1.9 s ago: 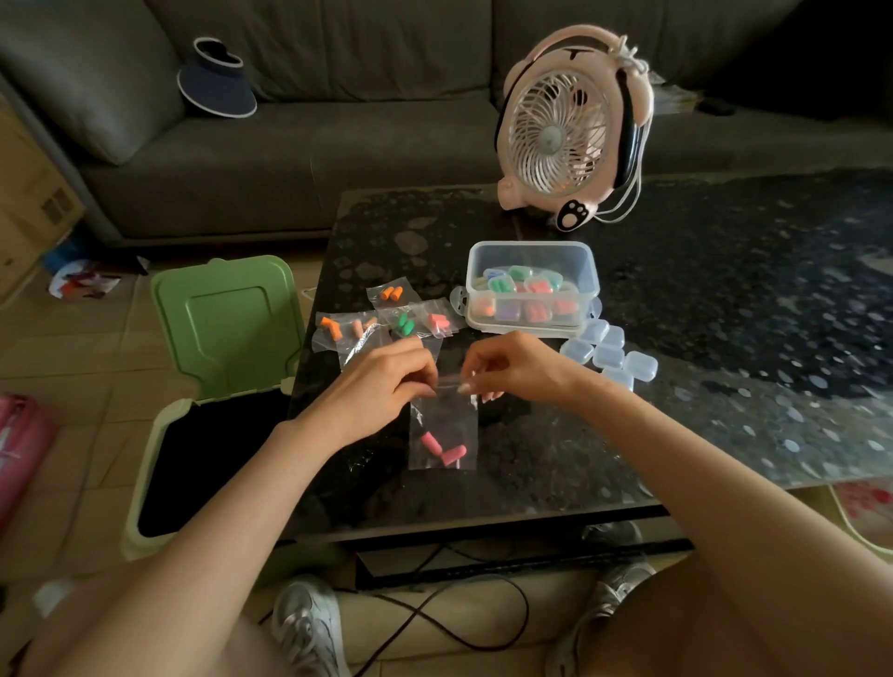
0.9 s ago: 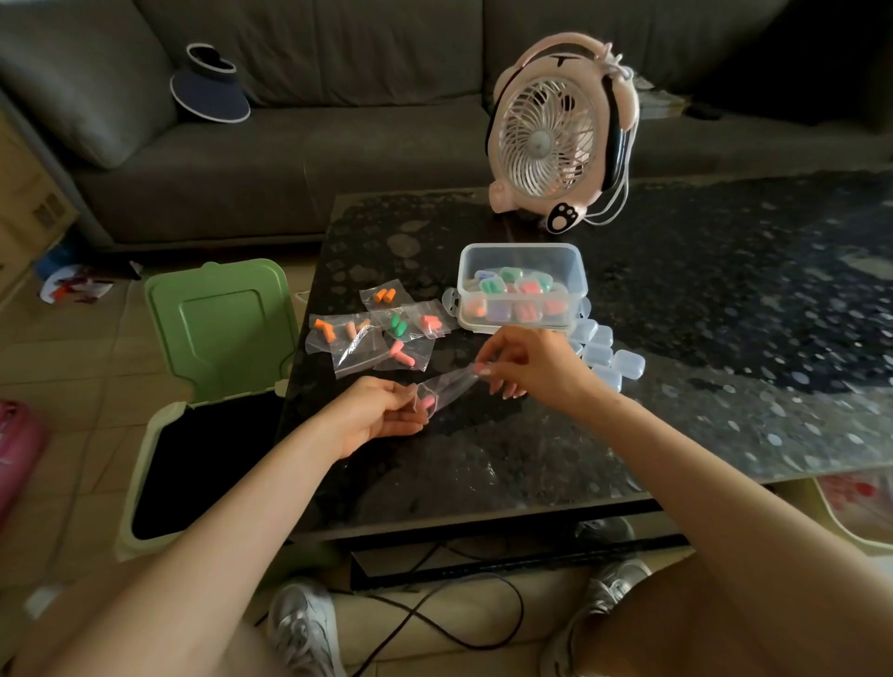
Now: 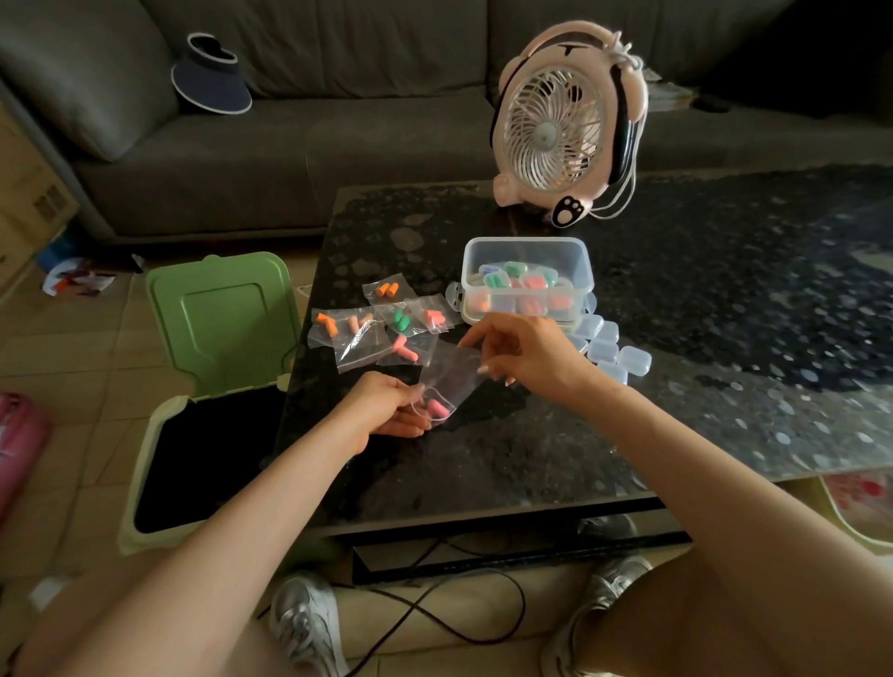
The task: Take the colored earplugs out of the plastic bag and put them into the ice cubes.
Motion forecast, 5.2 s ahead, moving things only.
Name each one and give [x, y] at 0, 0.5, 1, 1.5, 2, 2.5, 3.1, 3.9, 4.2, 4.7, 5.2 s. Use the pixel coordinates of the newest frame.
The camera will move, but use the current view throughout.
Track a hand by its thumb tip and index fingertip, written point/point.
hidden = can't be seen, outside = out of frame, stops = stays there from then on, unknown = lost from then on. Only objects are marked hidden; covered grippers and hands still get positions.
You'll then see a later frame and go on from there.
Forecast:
clear zip bag: [449, 380] [460, 346] [466, 338] stops
pink foam earplug: [434, 412] [422, 438] [434, 434] [447, 430] [461, 426] stops
pink foam earplug: [440, 406] [467, 411] stops
small translucent cube case: [589, 327] [589, 327] [586, 327] [585, 328] [566, 343] [498, 366] [465, 372] [467, 374] [465, 375] [462, 379] [454, 364]
left hand: [426, 386]/[427, 404] [426, 384]/[411, 394] [445, 434]/[432, 409] [483, 430]/[461, 402] [475, 406]/[453, 381] [490, 403]/[467, 344] [483, 393]/[464, 360] [486, 394]/[465, 359] [488, 391]/[464, 371] [467, 394]/[462, 367] [466, 382]/[443, 349]
right hand: [480, 369]/[466, 345] [504, 327]/[493, 311] [529, 345]/[529, 340] [576, 334]/[589, 307] [568, 335]/[575, 327] [489, 361]/[496, 348] [465, 371]/[465, 365] [462, 356]/[453, 367] [461, 360]/[455, 369] [457, 371]/[454, 370] [471, 354]/[465, 355]

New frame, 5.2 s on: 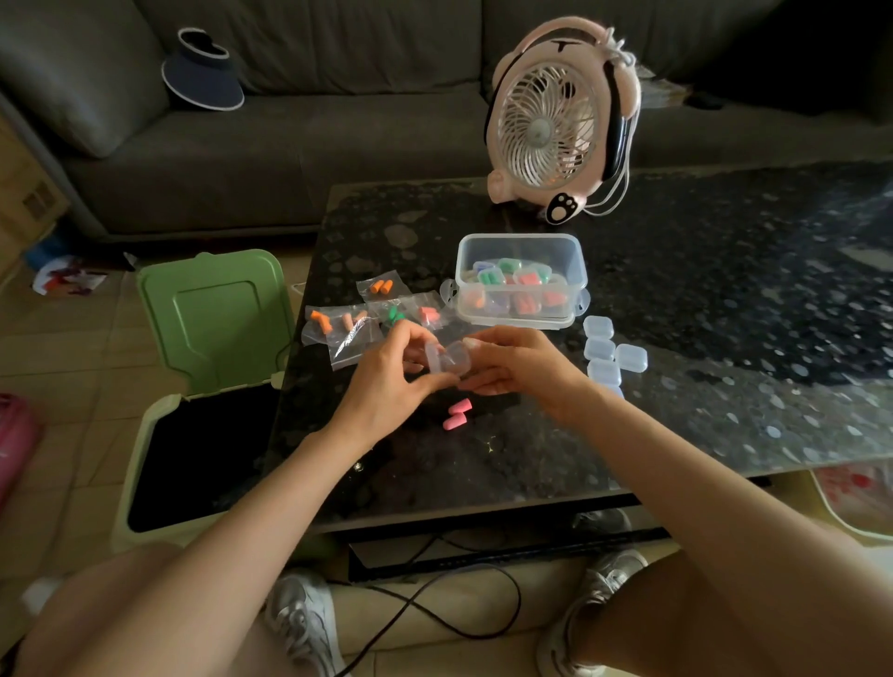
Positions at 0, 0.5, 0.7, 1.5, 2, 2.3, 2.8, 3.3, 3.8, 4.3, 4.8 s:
pink foam earplug: [453, 422] [455, 416] [443, 388] [442, 387] [444, 386] [445, 382] [443, 379] hidden hidden hidden hidden
pink foam earplug: [459, 408] [463, 404] [454, 380] [442, 378] [436, 379] [435, 374] [433, 368] hidden hidden hidden hidden
small translucent cube case: [448, 360] [411, 386] [430, 391] [435, 382] [434, 382] [433, 377] [431, 371] [436, 372] [445, 355] [439, 358] [462, 349]
left hand: [460, 377]/[437, 345] [424, 399]/[400, 367] [432, 413]/[415, 360] [444, 401]/[421, 360] [446, 398]/[421, 360] [440, 388]/[417, 354] [441, 387]/[417, 354] [453, 395]/[442, 347] [457, 373]/[443, 344] [451, 379]/[437, 348] [448, 365]/[428, 328]
right hand: [464, 350]/[459, 351] [450, 420]/[455, 409] [443, 392]/[446, 381] [439, 385]/[446, 357] [457, 374]/[451, 369] [457, 377]/[457, 374] [449, 374]/[456, 372] [433, 375]/[437, 373] [462, 345]/[458, 342] [457, 367]/[458, 354] [467, 350]/[474, 328]

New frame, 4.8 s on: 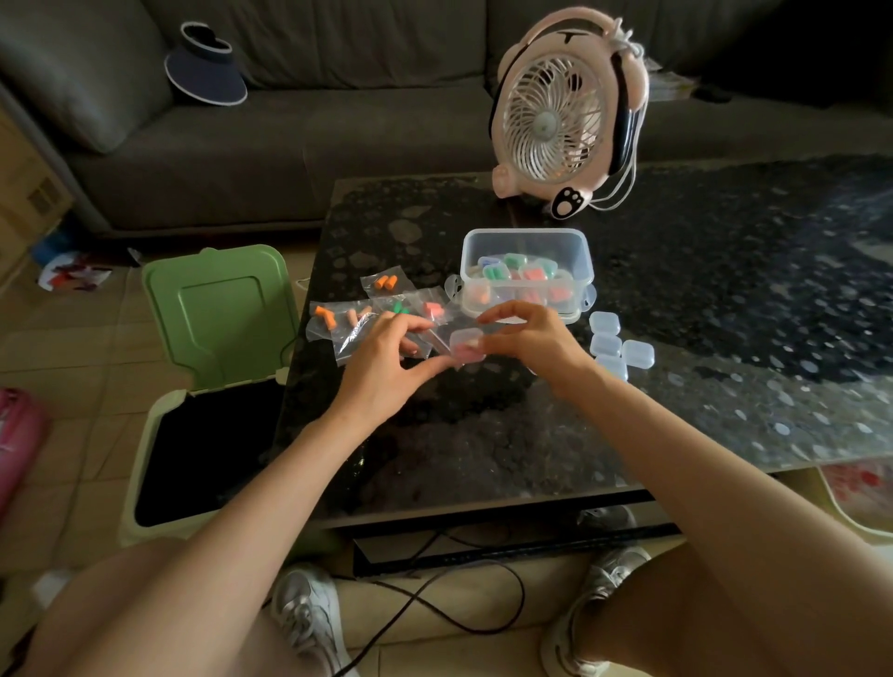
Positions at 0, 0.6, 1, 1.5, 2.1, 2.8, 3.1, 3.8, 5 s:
clear zip bag: [449, 328] [449, 328] [436, 285] [225, 368] hidden hidden hidden hidden hidden
small translucent cube case: [467, 345] [516, 272] [515, 280] [513, 290] stops
clear zip bag: hidden hidden hidden [399, 342] [411, 338] [441, 356] [449, 375] [450, 369] [435, 392]
coral foam earplug: hidden hidden hidden [398, 335] [405, 333] [446, 334] [479, 382] [448, 399] [424, 416]
coral foam earplug: hidden hidden hidden [405, 346] [416, 341] [463, 340] [482, 373] [462, 383] [444, 409]
left hand: [453, 361]/[432, 324] [456, 334]/[427, 293] [423, 314]/[404, 283] [200, 374]/[209, 368] [290, 351]/[284, 340] [428, 335]/[424, 314] [457, 343]/[456, 318] [444, 331]/[438, 315] [456, 359]/[464, 349]
right hand: [472, 346]/[480, 324] [534, 263]/[535, 260] [504, 295]/[501, 290] [402, 377]/[393, 358] [429, 364]/[406, 333] [493, 349]/[495, 333] [459, 366]/[462, 351] [463, 371]/[469, 368] [458, 374]/[456, 366]

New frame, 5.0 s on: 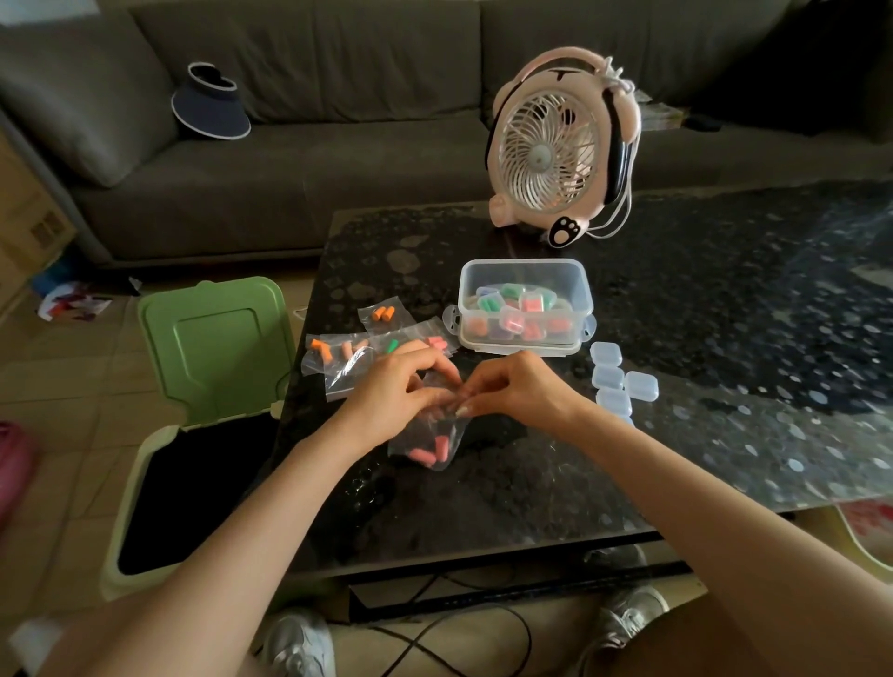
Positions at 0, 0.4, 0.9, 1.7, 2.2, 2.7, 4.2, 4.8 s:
small translucent cube case: [536, 399] [536, 399] [536, 399] [536, 399] [536, 399] [536, 399] [537, 395] [449, 378]
clear zip bag: [433, 430] [436, 437] [445, 419] [447, 415] [449, 409] [449, 397] [463, 418] [463, 418]
coral foam earplug: [421, 456] [430, 465] [459, 456] [455, 415] [455, 399] [430, 422] stops
coral foam earplug: [442, 448] [448, 456] [463, 441] [464, 406] [466, 400] [443, 420] [430, 439] [430, 439]
left hand: [454, 395]/[463, 385] [441, 397]/[439, 395] [439, 373]/[425, 376] [430, 383]/[425, 403] [426, 407]/[423, 416] [426, 404]/[422, 418] [419, 402]/[413, 404] [464, 399]/[441, 357]
right hand: [456, 411]/[454, 402] [464, 418]/[455, 402] [460, 412]/[475, 387] [476, 413]/[474, 397] [482, 388]/[483, 387] [486, 373]/[495, 377] [533, 406]/[534, 384] [434, 365]/[444, 376]

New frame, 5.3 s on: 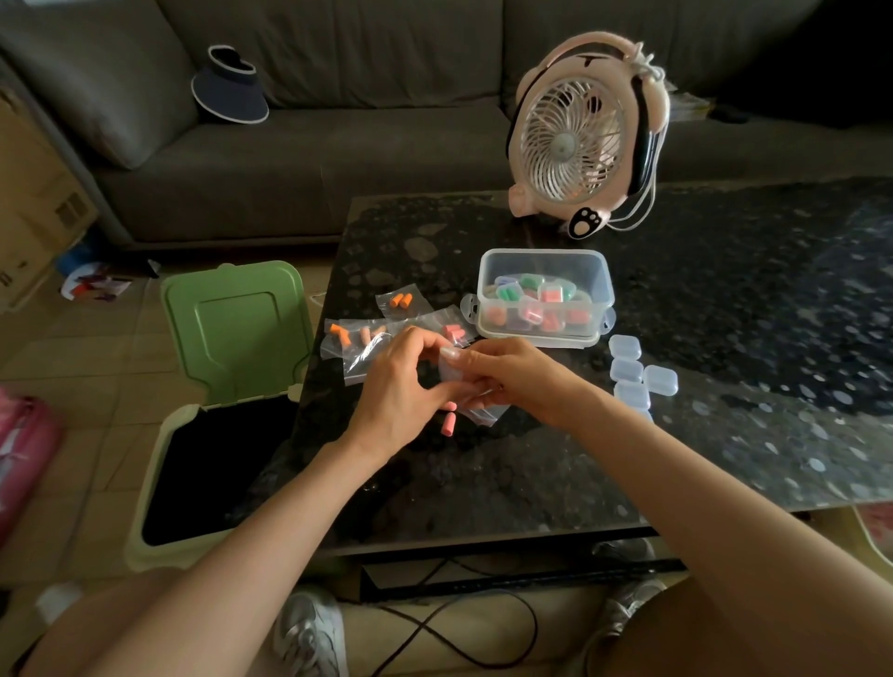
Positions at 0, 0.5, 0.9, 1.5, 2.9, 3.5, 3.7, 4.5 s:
small translucent cube case: [451, 366] [422, 373] [412, 383] [391, 379] [419, 382] [425, 380] stops
coral foam earplug: [449, 406] [449, 406] [449, 406] [442, 414] [429, 386] stops
coral foam earplug: [448, 424] [448, 424] [448, 424] [448, 424] [437, 380] [432, 375] stops
left hand: [472, 383]/[450, 351] [445, 391]/[424, 348] [430, 392]/[411, 366] [397, 391]/[387, 359] [435, 402]/[419, 370] [433, 397]/[419, 366] [433, 395]/[418, 364] [433, 390]/[418, 347]
right hand: [443, 354]/[451, 376] [423, 359]/[433, 364] [412, 359]/[416, 348] [442, 408]/[425, 417] [424, 397]/[421, 389] [430, 372]/[433, 364] [434, 364]/[436, 359] [430, 338]/[434, 361]

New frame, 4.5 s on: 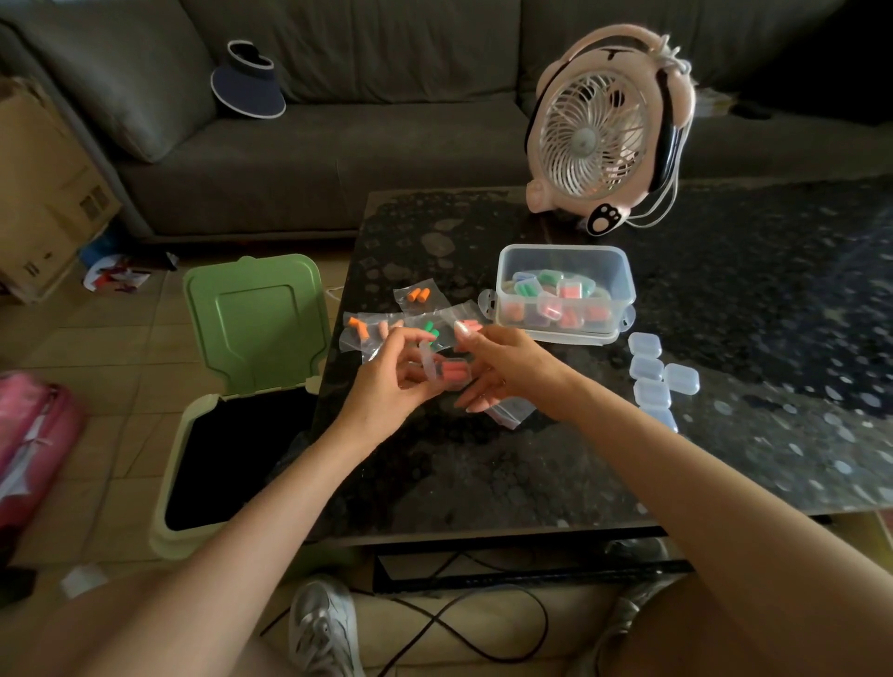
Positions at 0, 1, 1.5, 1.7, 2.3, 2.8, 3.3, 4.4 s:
small translucent cube case: [448, 370] [561, 273] [576, 294] stops
clear zip bag: [512, 408] [519, 388] [497, 372] [407, 344] [272, 423] hidden hidden hidden
zip bag with pink earplugs: [467, 322] [467, 322] [467, 322] [467, 322] [466, 323] [467, 338] [480, 362] [509, 379]
left hand: [453, 384]/[438, 341] [491, 415]/[496, 371] [480, 384]/[480, 377] [405, 354]/[406, 349] [242, 426]/[257, 432] [320, 358]/[318, 356] [475, 374]/[478, 342] [501, 362]/[494, 364]
right hand: [451, 332]/[453, 355] [561, 278]/[577, 269] [512, 324]/[504, 319] [482, 342]/[481, 334] [452, 385]/[463, 327] [465, 393]/[463, 337] [527, 398]/[519, 377] [511, 387]/[507, 350]

